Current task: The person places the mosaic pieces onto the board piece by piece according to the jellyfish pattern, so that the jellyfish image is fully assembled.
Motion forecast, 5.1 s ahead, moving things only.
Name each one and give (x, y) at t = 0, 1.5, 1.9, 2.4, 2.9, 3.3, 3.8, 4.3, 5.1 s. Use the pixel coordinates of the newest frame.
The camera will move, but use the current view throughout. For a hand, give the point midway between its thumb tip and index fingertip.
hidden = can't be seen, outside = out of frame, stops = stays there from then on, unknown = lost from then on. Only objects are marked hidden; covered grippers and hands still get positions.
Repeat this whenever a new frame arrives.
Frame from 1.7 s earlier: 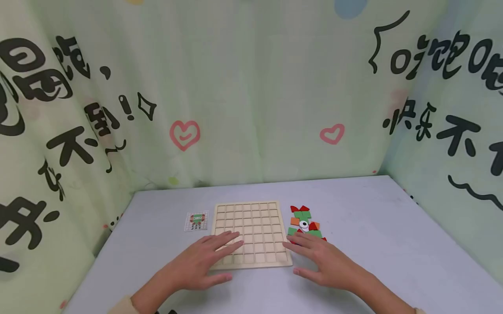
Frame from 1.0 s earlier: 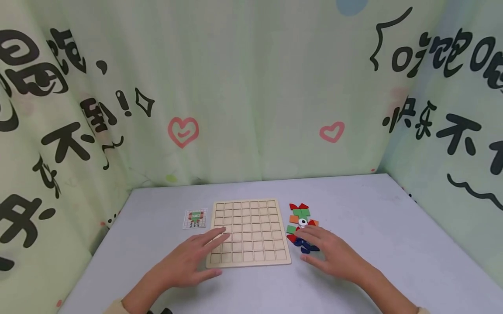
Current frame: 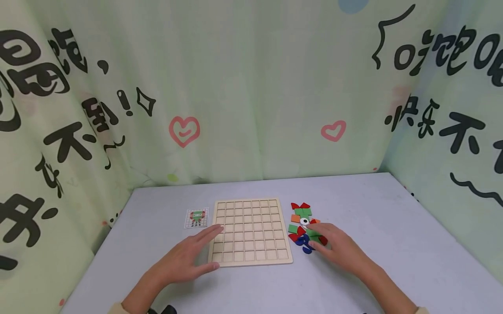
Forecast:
right hand: (312, 234) (308, 221) (308, 219) (306, 216) (302, 211) (301, 208) (300, 205) (298, 204) (292, 205)

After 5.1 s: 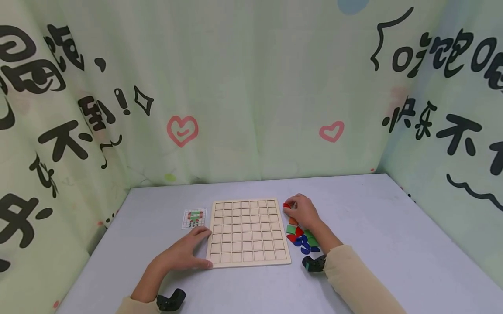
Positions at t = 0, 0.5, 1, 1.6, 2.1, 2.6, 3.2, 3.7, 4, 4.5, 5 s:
red quarter-circle mosaic piece: (286, 206) (273, 206) (267, 208) (262, 211) stops
right hand: (290, 205) (277, 207) (270, 208) (270, 209) (271, 209) (280, 207) (290, 209) (301, 209) (307, 211) stops

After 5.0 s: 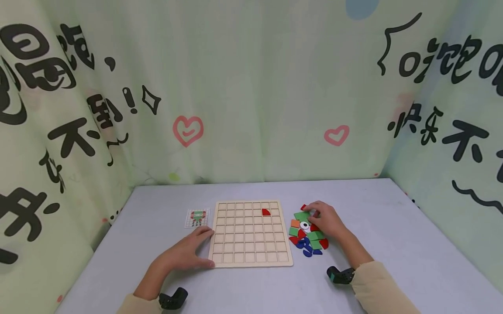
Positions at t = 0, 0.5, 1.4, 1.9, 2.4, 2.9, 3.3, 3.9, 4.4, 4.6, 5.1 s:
green square mosaic piece: (305, 215) (304, 216) (296, 215) (285, 215) (277, 214) (269, 213) (267, 214) (261, 213) (257, 212) stops
right hand: (311, 213) (311, 214) (301, 213) (291, 214) (284, 213) (276, 212) (275, 213) (269, 212) stops

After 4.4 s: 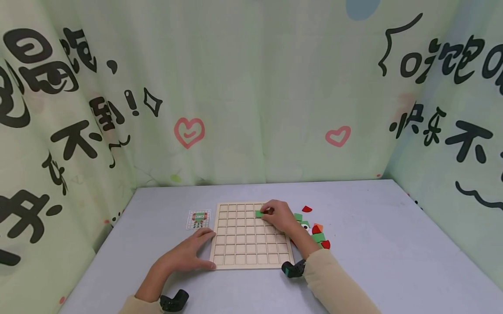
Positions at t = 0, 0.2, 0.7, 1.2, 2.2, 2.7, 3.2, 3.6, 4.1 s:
right hand: (267, 213) (267, 213) (267, 212) (278, 213) (299, 214) (304, 215) (300, 214) (296, 215) (294, 215)

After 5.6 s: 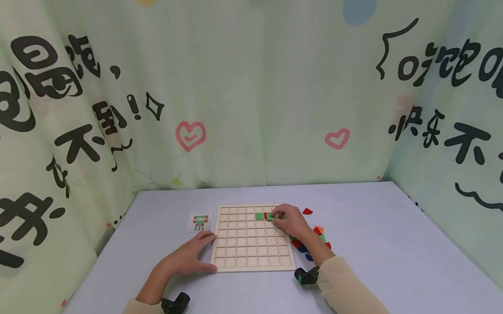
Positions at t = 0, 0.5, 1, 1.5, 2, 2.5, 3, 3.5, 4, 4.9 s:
green square mosaic piece: (270, 218) (264, 218) (257, 217) (252, 217) stops
right hand: (277, 217) (271, 216) (265, 215) (260, 215) (258, 216) (265, 215) (277, 215) (290, 218) (304, 221) (310, 224)

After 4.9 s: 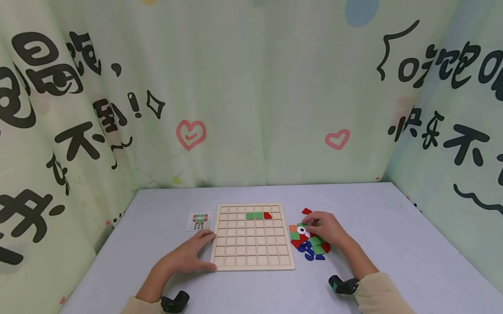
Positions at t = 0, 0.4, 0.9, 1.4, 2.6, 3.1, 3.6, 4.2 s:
green square mosaic piece: (301, 225) (301, 224) (299, 221) (298, 223) (277, 217) (268, 218) (263, 217) (255, 217)
right hand: (309, 224) (306, 222) (306, 221) (305, 222) (285, 217) (276, 216) (271, 215) (265, 215)

